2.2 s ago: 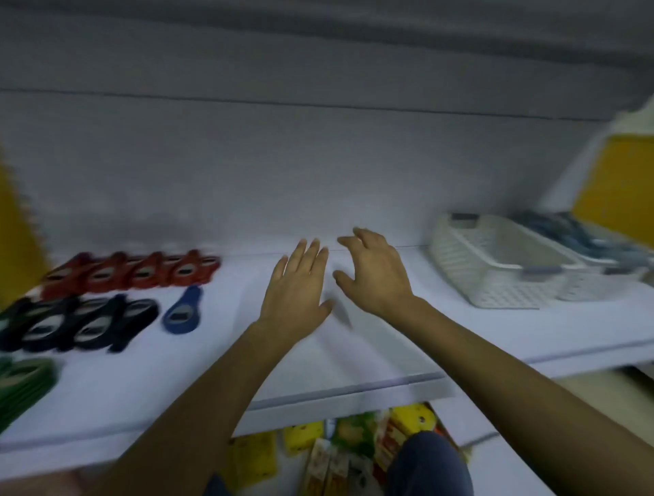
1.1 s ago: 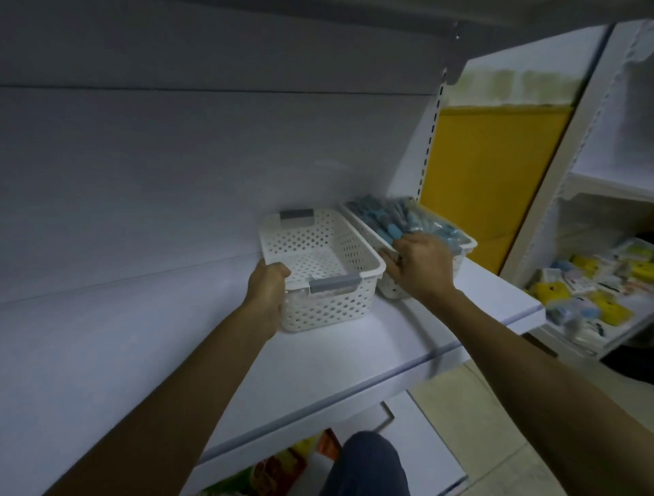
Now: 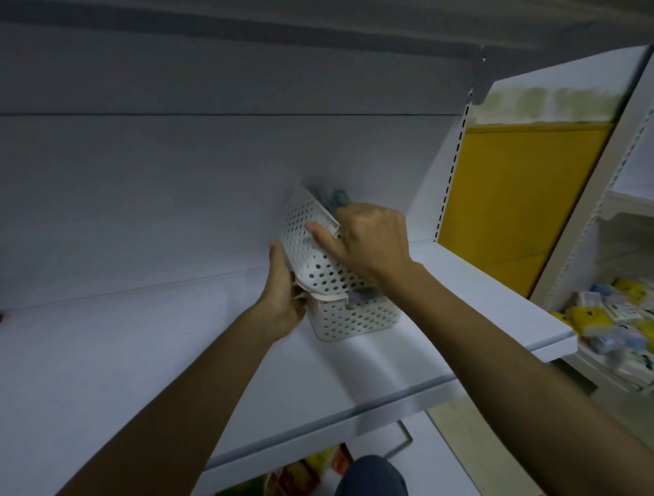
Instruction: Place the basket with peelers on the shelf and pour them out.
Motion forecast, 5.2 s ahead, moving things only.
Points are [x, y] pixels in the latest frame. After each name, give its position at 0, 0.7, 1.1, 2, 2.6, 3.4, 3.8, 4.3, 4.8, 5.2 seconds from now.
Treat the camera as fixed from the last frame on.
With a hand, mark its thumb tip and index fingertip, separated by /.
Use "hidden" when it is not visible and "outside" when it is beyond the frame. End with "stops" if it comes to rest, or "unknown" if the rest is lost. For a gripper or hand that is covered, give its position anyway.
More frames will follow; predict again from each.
white perforated basket with grey handles: [347, 309] [356, 308] [362, 310] [363, 307] [361, 311] [327, 306] [297, 249] [245, 242] [312, 194] [429, 256]
white perforated basket with grey handles: [337, 245] [363, 247] [354, 260] [358, 260] [350, 258] [322, 255] [270, 267] [224, 257] [296, 206] [423, 241]
bunch of blue wrapped peelers: [332, 199] [361, 216] [345, 246] [356, 244] [342, 244] [315, 238] [223, 261] [158, 309] [159, 323] [159, 323]
bunch of pink wrapped peelers: hidden hidden hidden hidden hidden hidden hidden hidden [232, 286] [242, 300]
bunch of mint green wrapped peelers: hidden hidden hidden hidden hidden hidden hidden hidden [302, 307] [309, 290]
left hand: [274, 240]/[323, 261] [300, 241]/[334, 259] [333, 266]/[337, 269] [329, 268]/[333, 266] [322, 262]/[328, 265] [271, 262]/[265, 256] [254, 246]/[267, 249] [211, 312]/[180, 270] [305, 311]/[319, 280] [344, 325]/[354, 286]
right hand: [310, 219]/[343, 231] [314, 250]/[338, 254] [381, 214]/[384, 247] [419, 265]/[423, 272] [363, 225]/[370, 218] [350, 251]/[373, 269] [240, 285]/[299, 240] [208, 338]/[212, 268] [275, 244]/[321, 177] [475, 227]/[485, 244]

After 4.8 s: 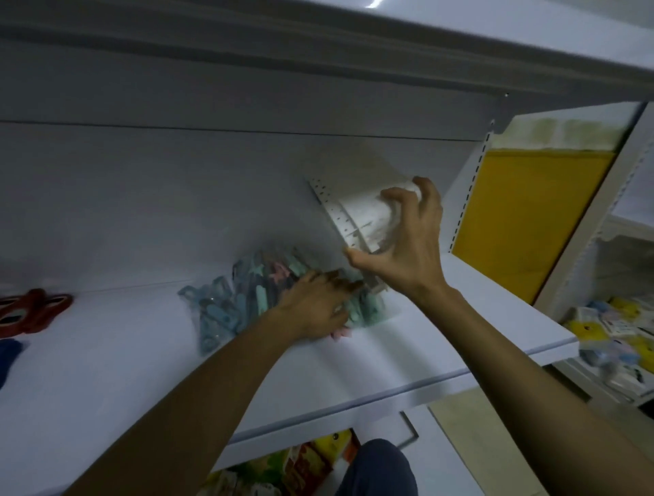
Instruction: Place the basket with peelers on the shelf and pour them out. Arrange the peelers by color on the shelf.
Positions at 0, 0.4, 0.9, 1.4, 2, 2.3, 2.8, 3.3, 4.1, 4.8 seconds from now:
white perforated basket with grey handles: [368, 208] [447, 266] [448, 278] [458, 276] stops
white perforated basket with grey handles: [353, 217] [441, 252] [453, 255] [462, 252] stops
bunch of pink wrapped peelers: [286, 281] [290, 294] [290, 294] [310, 301] [310, 294] [305, 295] [305, 295] [288, 289] [277, 293] [277, 297]
bunch of mint green wrapped peelers: [353, 302] [346, 290] [332, 286] [345, 295] [350, 287] [355, 285] [355, 289] [361, 287] [380, 284] [380, 284]
single mint green peeler: hidden [258, 291] [258, 291] [258, 291] [258, 291] [258, 291] [258, 291] [258, 291] [258, 291] [213, 293]
left hand: [350, 306]/[360, 280] [380, 320]/[387, 287] [390, 315]/[390, 283] [339, 293]/[337, 259] [322, 293]/[302, 281] [355, 309]/[346, 271] [346, 324]/[326, 282] [344, 316]/[326, 293] [233, 250]/[237, 249] [225, 299]/[210, 298]
right hand: [344, 248]/[380, 195] [496, 242]/[502, 257] [512, 250]/[507, 267] [363, 276]/[366, 268] [342, 272]/[342, 273] [350, 272]/[352, 275] [346, 283]/[359, 273] [354, 281]/[369, 266] [295, 254]/[290, 260] [211, 289]/[214, 290]

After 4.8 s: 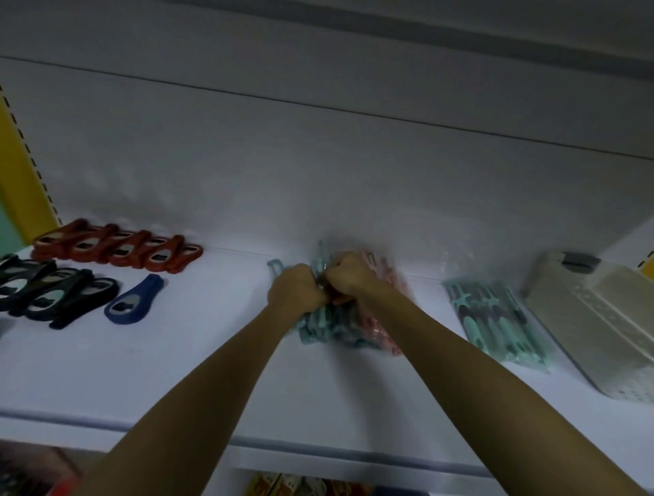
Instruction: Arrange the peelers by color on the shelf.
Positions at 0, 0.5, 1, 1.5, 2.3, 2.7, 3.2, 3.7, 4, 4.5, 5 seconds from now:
bunch of blue wrapped peelers: [322, 317] [322, 317] [322, 317] [322, 317] [322, 303] [320, 298] [318, 297] [340, 301] [340, 301] [296, 292] [289, 292]
bunch of pink wrapped peelers: [380, 305] [380, 305] [380, 305] [380, 305] [394, 309] [400, 310] [403, 311] [409, 308] [419, 312] [399, 308] [403, 311]
bunch of mint green wrapped peelers: [498, 323] [498, 323] [498, 323] [484, 318] [496, 320] stops
single mint green peeler: [322, 284] [341, 251] [509, 286] [502, 312] hidden hidden hidden hidden hidden hidden hidden
single pink peeler: hidden hidden hidden hidden [366, 300] [366, 300] [362, 296] [372, 268] [402, 297] hidden hidden
left hand: [332, 293]/[316, 286] [352, 254]/[341, 252] [540, 315]/[520, 295] [505, 321]/[489, 311] [348, 299]/[351, 287] [352, 301]/[353, 292] [357, 296]/[352, 287] [377, 262]/[358, 279] [417, 282]/[417, 295] [374, 289]/[356, 280] [374, 319]/[379, 316]
right hand: [320, 279]/[322, 280] [334, 237]/[345, 247] [502, 277]/[511, 289] [511, 289]/[512, 284] [382, 288]/[392, 286] [378, 289]/[403, 284] [379, 289]/[396, 292] [415, 294]/[418, 298] [416, 278]/[423, 292] [407, 285]/[427, 276] [402, 296]/[396, 300]

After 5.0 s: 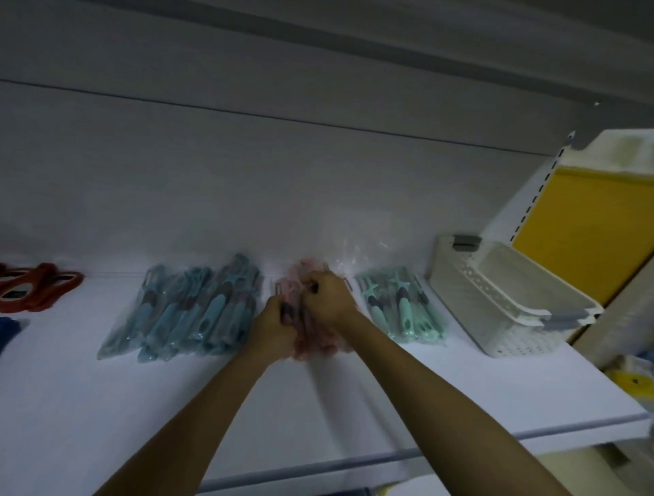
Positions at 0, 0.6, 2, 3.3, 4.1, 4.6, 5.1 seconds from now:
bunch of blue wrapped peelers: [189, 311] [202, 311] [185, 293] [134, 307] stops
bunch of pink wrapped peelers: [314, 312] [321, 309] [321, 309] [321, 309] [276, 310] [296, 290] [302, 293]
left hand: [287, 324]/[292, 321] [149, 279]/[148, 269] [168, 335]/[154, 274] [228, 269]/[222, 249] [240, 281]/[224, 279] [305, 288]/[292, 262] [314, 303]/[292, 258]
right hand: [310, 297]/[303, 302] [252, 279]/[239, 276] [186, 337]/[185, 311] [242, 264]/[248, 254] [295, 283]/[314, 287] [302, 283]/[295, 271] [291, 307]/[294, 272]

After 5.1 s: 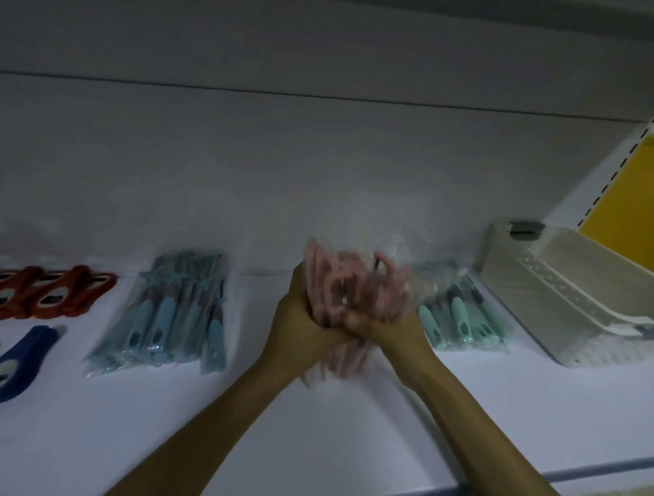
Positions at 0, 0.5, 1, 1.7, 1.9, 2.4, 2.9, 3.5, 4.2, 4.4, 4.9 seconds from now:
bunch of pink wrapped peelers: [353, 305] [325, 311] [315, 315] [312, 316] [312, 316] [312, 316] [320, 312] stops
bunch of mint green wrapped peelers: [458, 308] [458, 308] [458, 308] [458, 308] [458, 308] [458, 308] [458, 308] [458, 308] [434, 296] [427, 298] [443, 301]
single pink peeler: hidden [364, 326] [370, 336] [369, 311] [375, 288] [377, 266] [348, 308] hidden hidden hidden hidden
left hand: [365, 313]/[335, 259] [337, 314]/[320, 271] [371, 369]/[350, 310] [372, 268]/[334, 258] [377, 265]/[384, 267] [376, 282]/[391, 290] [329, 335]/[290, 286] [326, 336]/[329, 288] [480, 348]/[475, 301] [475, 331]/[428, 293] [473, 333]/[454, 291]
right hand: [340, 321]/[340, 277] [346, 293]/[344, 294] [375, 316]/[363, 307] [382, 317]/[383, 288] [408, 288]/[403, 279] [373, 268]/[380, 264] [354, 298]/[360, 285] [336, 307]/[342, 286] [471, 311]/[457, 303] [469, 309]/[465, 294] [475, 312]/[467, 294]

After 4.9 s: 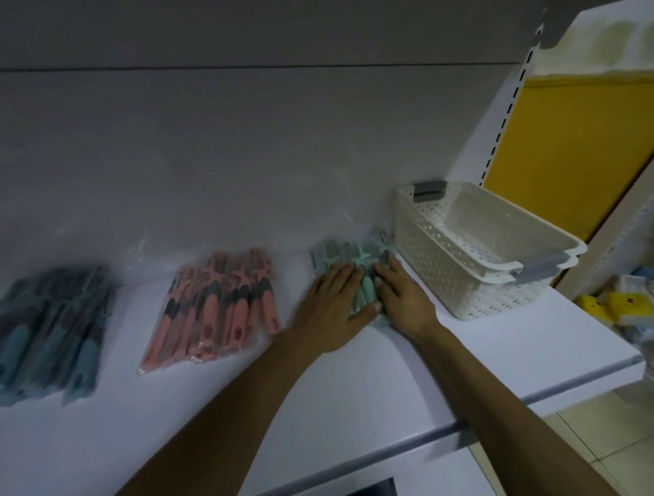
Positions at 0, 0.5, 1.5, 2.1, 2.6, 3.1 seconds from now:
bunch of blue wrapped peelers: [53, 334] [53, 334] [53, 334] [53, 334] [68, 319] [67, 322]
left hand: [375, 303]/[358, 263] [385, 306]/[376, 267] [240, 343]/[235, 294] [151, 357]/[159, 314] [24, 394]/[38, 353] outside
right hand: [379, 281]/[373, 264] [405, 275]/[393, 279] [267, 330]/[263, 327] [181, 342]/[175, 324] [48, 376]/[57, 369] [14, 385]/[27, 370]

